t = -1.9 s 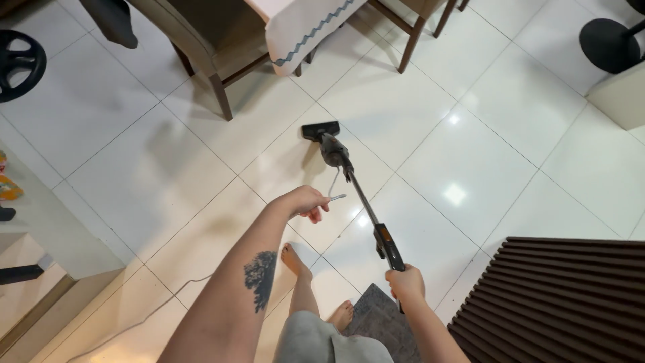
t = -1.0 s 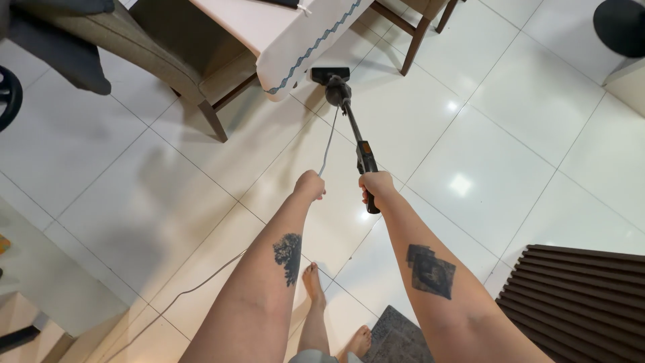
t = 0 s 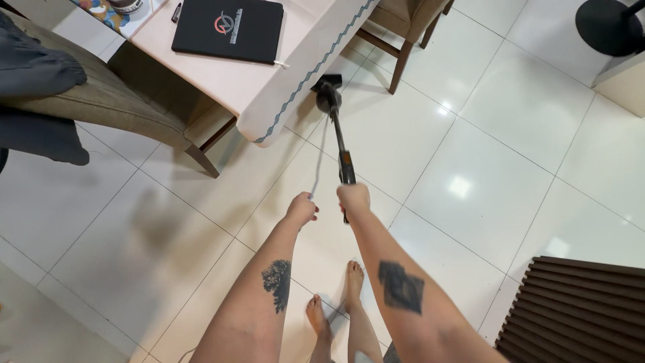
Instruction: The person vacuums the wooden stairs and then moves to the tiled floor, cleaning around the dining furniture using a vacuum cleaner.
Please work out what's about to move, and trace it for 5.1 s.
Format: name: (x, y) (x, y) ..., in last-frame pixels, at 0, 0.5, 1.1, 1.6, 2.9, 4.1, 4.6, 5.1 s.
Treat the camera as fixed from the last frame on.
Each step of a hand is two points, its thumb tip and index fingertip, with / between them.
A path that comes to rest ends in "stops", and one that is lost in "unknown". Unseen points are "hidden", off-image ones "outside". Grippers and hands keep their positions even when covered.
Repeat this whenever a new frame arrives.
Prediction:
black and grey stick vacuum cleaner: (337, 126) (347, 104) (382, 195) (374, 116) (403, 288) (306, 259) (287, 284) outside
grey vacuum power cord: (312, 191) (302, 175) (347, 222) (335, 180) (341, 287) (269, 291) (274, 304) outside
left hand: (309, 206)/(311, 200) (303, 186)/(304, 184) (344, 230)/(347, 236) (337, 189)/(331, 185) (337, 292)/(336, 303) (264, 302)/(267, 297) (268, 315)/(275, 315) outside
right hand: (343, 194)/(343, 197) (361, 163)/(360, 166) (404, 305)/(406, 306) (369, 174)/(368, 177) outside (309, 297)/(312, 307) (274, 347)/(274, 357) outside

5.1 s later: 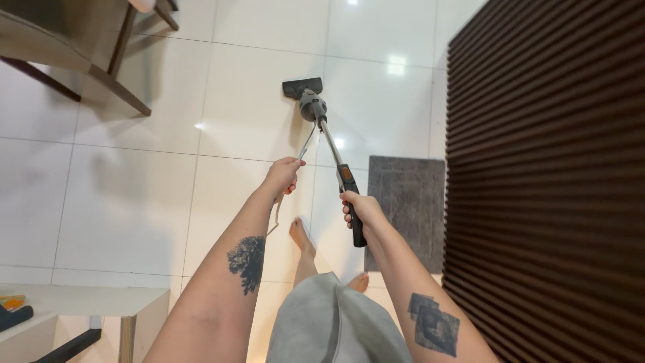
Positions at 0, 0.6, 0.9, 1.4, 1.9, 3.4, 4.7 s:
black and grey stick vacuum cleaner: (329, 139) (421, 199) (434, 201) (421, 106) (409, 37) (485, 207) (495, 49)
grey vacuum power cord: (301, 155) (370, 184) (369, 166) (356, 118) (367, 103) (425, 196) (409, 109)
left hand: (297, 164)/(305, 167) (366, 190)/(367, 199) (366, 170)/(366, 181) (355, 124)/(355, 134) (365, 109)/(366, 111) (422, 167)/(420, 176) (412, 117)/(402, 115)
right hand: (342, 195)/(345, 202) (440, 263)/(443, 273) (467, 272)/(469, 281) (437, 156)/(435, 166) (410, 76)/(408, 85) (512, 276)/(508, 274) (507, 88)/(506, 96)

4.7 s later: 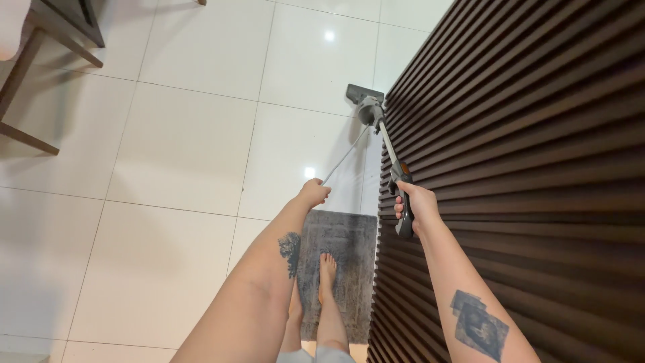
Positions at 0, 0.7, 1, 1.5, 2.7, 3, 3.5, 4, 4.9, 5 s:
black and grey stick vacuum cleaner: (385, 138) (356, 110) (324, 154) (280, 111) (234, 222) (163, 225) (31, 261) outside outside outside
grey vacuum power cord: (326, 179) (301, 162) (254, 179) (244, 173) (147, 265) (127, 313) (27, 331) outside outside outside
left hand: (327, 189)/(322, 184) (297, 165)/(297, 169) (245, 175)/(247, 179) (242, 180)/(240, 177) (143, 276)/(149, 278) (128, 325)/(133, 324) (28, 343)/(37, 340) outside/(2, 307) outside outside
right hand: (398, 180)/(398, 188) (359, 166)/(362, 172) (355, 231)/(356, 230) (298, 157)/(303, 161) (310, 249)/(311, 245) (239, 245)/(242, 241) (116, 272)/(123, 267) (25, 256)/(38, 251) outside outside

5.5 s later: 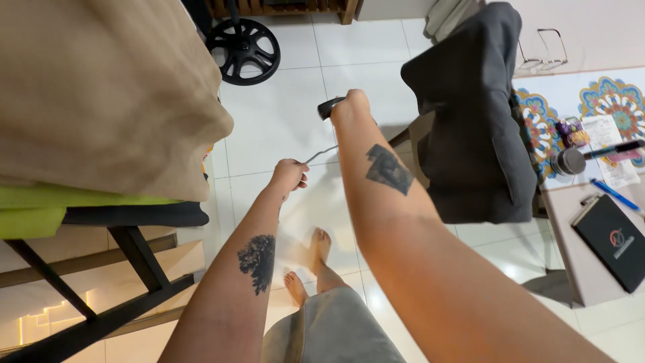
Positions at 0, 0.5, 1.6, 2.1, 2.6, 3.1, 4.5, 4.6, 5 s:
black and grey stick vacuum cleaner: (332, 107) (340, 85) (399, 105) (361, 107) (387, 73) (384, 64) (357, 33) (355, 43) (327, 57)
grey vacuum power cord: (308, 160) (313, 138) (332, 124) (324, 108) (334, 144) (339, 131) (326, 100) (322, 103) (288, 94)
left hand: (306, 167)/(307, 172) (307, 142)/(311, 149) (330, 127)/(326, 135) (318, 110)/(319, 117) (332, 148)/(333, 150) (337, 133)/(337, 142) (326, 104)/(325, 109) (322, 106)/(322, 112) (292, 97)/(293, 104)
right hand: (350, 92)/(349, 100) (358, 76)/(357, 83) (384, 126)/(387, 127) (350, 147)/(356, 146) (374, 104)/(378, 104) (372, 108)/(379, 105) (346, 72)/(353, 71) (345, 86)/(354, 82) (335, 111)/(346, 102)

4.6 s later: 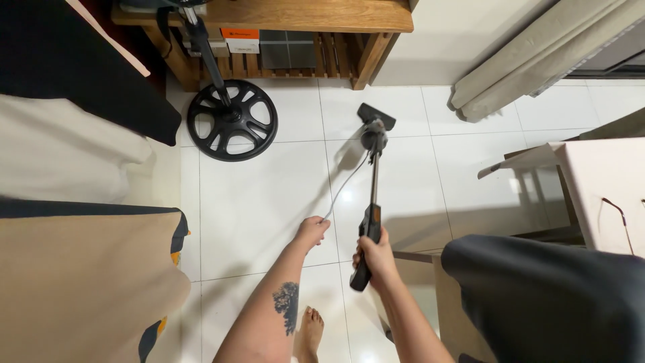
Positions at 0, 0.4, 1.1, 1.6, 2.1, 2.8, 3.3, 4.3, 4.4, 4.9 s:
black and grey stick vacuum cleaner: (375, 177) (338, 200) (315, 138) (292, 215) (269, 308) outside outside outside outside outside
grey vacuum power cord: (328, 215) (287, 210) (285, 202) (257, 250) (220, 283) (290, 346) outside outside outside outside
left hand: (328, 221)/(327, 225) (292, 216)/(293, 221) (286, 213)/(282, 211) (259, 260)/(263, 264) (218, 293)/(223, 294) (284, 356)/(284, 355) outside outside outside outside
right hand: (359, 241)/(370, 226) (346, 293)/(360, 260) (310, 195)/(316, 186) (294, 296)/(304, 269) outside/(294, 361) outside outside outside outside outside

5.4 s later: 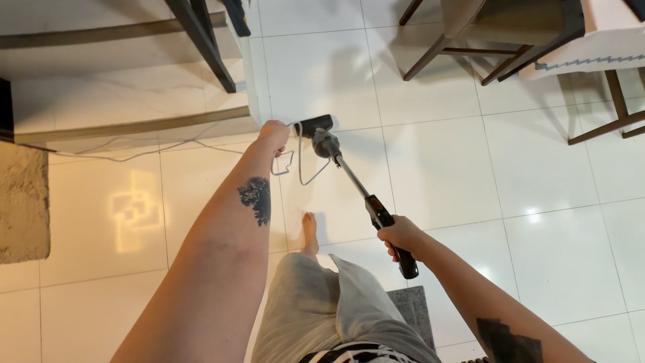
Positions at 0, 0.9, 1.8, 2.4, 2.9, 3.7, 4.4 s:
black and grey stick vacuum cleaner: (352, 177) (411, 287) (381, 156) (362, 239) (307, 156) (320, 253) (213, 218)
grey vacuum power cord: (297, 128) (331, 203) (329, 216) (291, 210) (274, 201) (217, 229) (89, 284)
left hand: (281, 133)/(283, 134) (319, 204)/(322, 205) (326, 225)/(323, 217) (285, 219)/(285, 217) (274, 213)/(273, 209) (200, 234)/(199, 234) (55, 313)/(61, 310)
right hand: (381, 235)/(383, 232) outside (382, 197)/(386, 198) (398, 306)/(396, 293) (316, 193)/(324, 196) (378, 323)/(375, 302) (253, 256)/(255, 251)

